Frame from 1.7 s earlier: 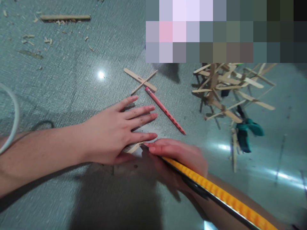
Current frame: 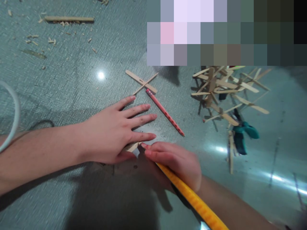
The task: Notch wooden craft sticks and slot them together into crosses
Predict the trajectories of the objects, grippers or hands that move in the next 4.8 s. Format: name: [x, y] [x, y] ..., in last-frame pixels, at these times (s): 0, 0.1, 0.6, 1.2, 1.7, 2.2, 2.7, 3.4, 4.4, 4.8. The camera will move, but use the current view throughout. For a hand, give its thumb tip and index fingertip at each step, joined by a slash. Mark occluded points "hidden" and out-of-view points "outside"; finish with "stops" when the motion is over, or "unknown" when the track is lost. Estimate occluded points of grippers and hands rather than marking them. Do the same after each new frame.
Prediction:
yellow and black utility knife: [185, 190] [183, 191] [194, 183] [189, 191] [194, 184] [194, 186] [188, 191] [189, 186] [189, 187] [184, 191]
right hand: [145, 158]/[142, 160] [146, 161]/[141, 161] [148, 154]/[147, 159] [147, 159]/[144, 161] [148, 156]/[141, 159] [147, 158]/[142, 159] [147, 161]/[142, 162] [143, 160]/[139, 160] [146, 161]/[140, 160] [143, 164]/[136, 163]

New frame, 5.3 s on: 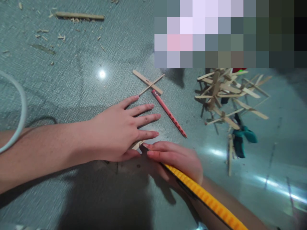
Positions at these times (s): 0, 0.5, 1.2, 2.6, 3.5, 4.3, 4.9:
yellow and black utility knife: [192, 187] [189, 188] hidden [199, 185] [194, 182] [189, 190] [195, 185]

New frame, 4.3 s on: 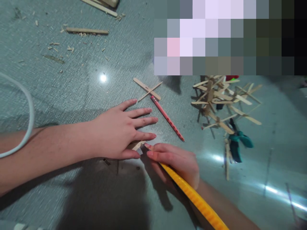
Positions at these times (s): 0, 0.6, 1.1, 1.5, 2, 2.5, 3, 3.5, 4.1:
yellow and black utility knife: [186, 190] [191, 185] [186, 190] [186, 187] [187, 184] [184, 187] [186, 188] [196, 186] [189, 186]

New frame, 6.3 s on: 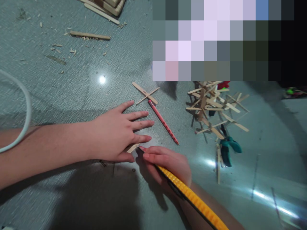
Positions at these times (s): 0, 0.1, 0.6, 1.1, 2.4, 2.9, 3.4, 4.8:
yellow and black utility knife: [181, 189] [181, 189] [177, 190] [183, 190] hidden [199, 179] [188, 174] [184, 161]
wooden craft stick: [132, 149] [132, 149] [132, 149] [132, 149] [142, 139] [142, 140] [141, 139] [138, 135]
left hand: [135, 158]/[147, 141] [135, 158]/[147, 141] [136, 158]/[147, 141] [135, 158]/[147, 140] [144, 148]/[127, 143] [136, 157]/[138, 148] [135, 152]/[138, 146] [133, 138]/[130, 137]

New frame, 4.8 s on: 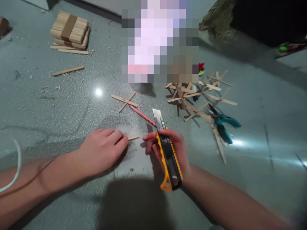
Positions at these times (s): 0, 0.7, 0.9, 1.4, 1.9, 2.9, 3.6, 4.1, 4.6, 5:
yellow and black utility knife: [168, 153] [196, 193] [183, 188] [175, 192] [166, 175] [165, 168] [155, 176] [150, 177] [150, 178] [147, 178]
wooden craft stick: [129, 139] [131, 145] [130, 146] [131, 146] [130, 146] [132, 145] [133, 150] stops
left hand: [124, 143]/[122, 143] [118, 149]/[122, 149] [118, 150]/[121, 151] [119, 154]/[124, 150] [121, 152]/[123, 152] [123, 153]/[125, 151] [127, 162]/[133, 153] [130, 164]/[136, 153] stops
right hand: [155, 141]/[149, 136] [176, 195]/[191, 158] [171, 194]/[190, 162] [176, 193]/[179, 160] [164, 175]/[173, 148] [163, 173]/[164, 148] [155, 183]/[154, 162] [153, 186]/[146, 165] [152, 186]/[146, 165] [151, 190]/[143, 166]

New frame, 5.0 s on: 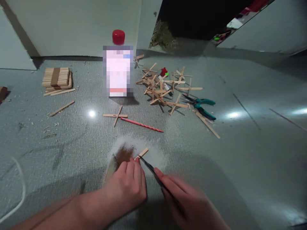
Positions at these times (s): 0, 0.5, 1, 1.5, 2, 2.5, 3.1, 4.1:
yellow and black utility knife: [159, 180] [159, 177] [160, 172] [156, 167] [154, 170] [149, 163] [145, 159] [144, 158]
wooden craft stick: [139, 157] [139, 155] [140, 152] [138, 152] [138, 153] [137, 151] [136, 150] [135, 149]
left hand: [139, 170]/[141, 159] [134, 165]/[137, 162] [135, 166]/[137, 170] [132, 164]/[136, 169] [130, 162]/[133, 165] [129, 158]/[128, 161] [127, 158]/[127, 159] [125, 157]/[127, 157]
right hand: [167, 191]/[151, 169] [164, 187]/[150, 167] [169, 184]/[147, 162] [161, 180]/[145, 160] [157, 176]/[143, 154] [156, 172]/[144, 156] [155, 170]/[145, 159] [154, 166]/[144, 157]

